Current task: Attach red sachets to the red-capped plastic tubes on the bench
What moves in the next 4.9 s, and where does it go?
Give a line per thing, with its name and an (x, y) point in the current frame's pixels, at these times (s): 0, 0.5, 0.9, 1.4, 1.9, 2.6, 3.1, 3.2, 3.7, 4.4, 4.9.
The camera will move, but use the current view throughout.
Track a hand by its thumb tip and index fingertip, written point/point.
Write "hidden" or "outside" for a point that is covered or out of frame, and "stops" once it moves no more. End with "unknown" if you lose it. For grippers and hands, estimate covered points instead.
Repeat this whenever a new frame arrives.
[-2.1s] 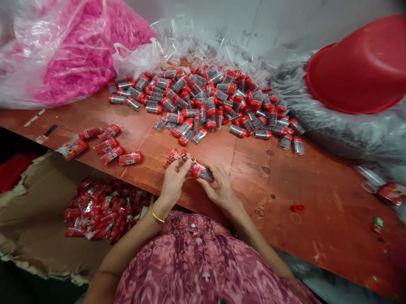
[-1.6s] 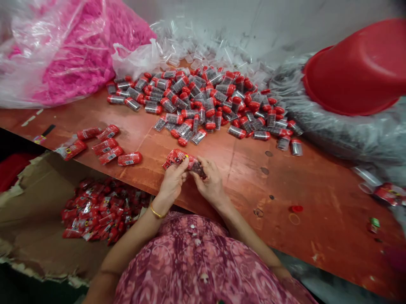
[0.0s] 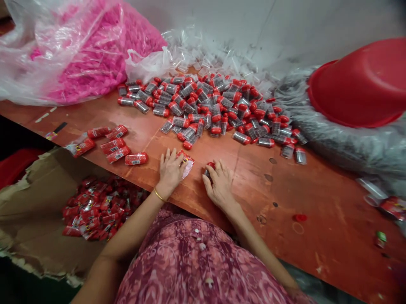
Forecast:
red-capped plastic tube: (209, 170) (201, 161) (205, 168) (209, 177) (209, 177) (212, 173) (222, 172) (218, 178) (208, 174) (207, 170) (207, 169)
red printed sachet sleeve: (186, 165) (190, 157) (193, 149) (197, 152) (201, 155) (194, 160) (193, 162) (194, 163) (196, 164) (194, 163) (192, 157)
left hand: (187, 163)/(186, 157) (186, 160)/(189, 155) (188, 164)/(188, 159) (193, 160)/(192, 161) (199, 158)/(197, 169) (196, 153)/(192, 162) (194, 156)/(191, 165) (196, 157)/(193, 166) (202, 159)/(199, 169) (206, 166)/(203, 169) (201, 163)/(199, 164)
right hand: (205, 176)/(204, 167) (191, 158)/(193, 157) (201, 154)/(196, 156) (205, 153)/(200, 157) (210, 154)/(208, 165) (210, 172)/(219, 181) (220, 178)/(218, 169) (218, 183)/(214, 172) (213, 180)/(206, 167) (214, 174)/(205, 162) (206, 176)/(209, 165)

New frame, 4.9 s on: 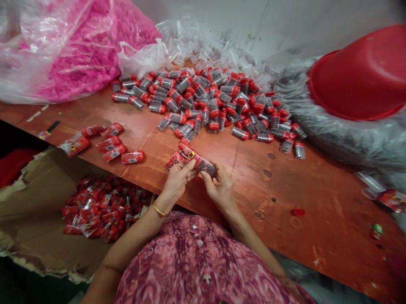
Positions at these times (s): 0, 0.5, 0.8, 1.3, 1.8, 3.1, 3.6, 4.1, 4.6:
red-capped plastic tube: (204, 165) (206, 167) (203, 164) (200, 165) (197, 169) (203, 175) (198, 171) (192, 170) (189, 168)
red printed sachet sleeve: (189, 155) (189, 152) (188, 151) (184, 155) (181, 157) (188, 160) (188, 157) (185, 161) (180, 160)
left hand: (198, 160)/(196, 161) (196, 161)/(196, 162) (190, 153)/(194, 159) (193, 153)/(193, 157) (189, 152)/(185, 158) (198, 162)/(193, 160) (199, 162)/(194, 161) (197, 162)/(195, 163) (189, 161)/(194, 169)
right hand: (204, 173)/(207, 162) (202, 172)/(204, 165) (202, 172)/(202, 165) (199, 174)/(200, 163) (196, 178)/(199, 163) (213, 169)/(212, 184) (205, 168)/(199, 176) (199, 168)/(194, 180) (195, 168)/(187, 174)

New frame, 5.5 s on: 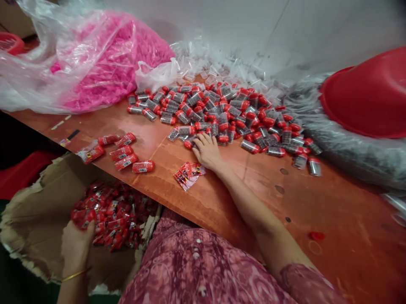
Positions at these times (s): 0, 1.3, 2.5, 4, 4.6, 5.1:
red-capped plastic tube: hidden (233, 176) (233, 179) (219, 200) (219, 198) (216, 200)
red printed sachet sleeve: hidden (201, 164) (200, 177) (196, 181) (198, 185) (199, 187)
red-capped plastic tube: (202, 139) (224, 166) stops
left hand: (94, 215)/(85, 220) (198, 171)/(194, 161) (207, 174)/(200, 176) (201, 172)/(199, 176) (204, 178)/(201, 178) (205, 180)/(201, 183)
right hand: (194, 148)/(193, 142) (206, 166)/(206, 176) (239, 179)/(230, 171) (227, 198)/(222, 200) stops

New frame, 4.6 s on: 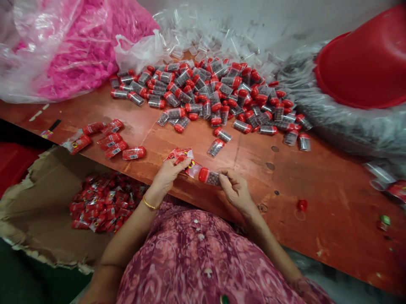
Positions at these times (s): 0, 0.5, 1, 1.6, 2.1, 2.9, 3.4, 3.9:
red-capped plastic tube: (209, 177) (207, 179) (203, 170) (197, 168) (195, 162) (167, 166) hidden hidden
red printed sachet sleeve: (189, 166) (191, 168) (190, 160) (187, 159) (190, 152) (165, 165) hidden hidden
left hand: (195, 159)/(192, 160) (196, 161)/(192, 164) (201, 162)/(196, 161) (200, 158)/(196, 159) (199, 161)/(204, 164) (180, 167)/(184, 169) (122, 185)/(114, 176) (187, 163)/(191, 161)
right hand: (218, 176)/(213, 178) (216, 176)/(212, 180) (213, 170)/(207, 171) (203, 171)/(198, 170) (205, 166)/(200, 168) (176, 174)/(188, 179) unknown

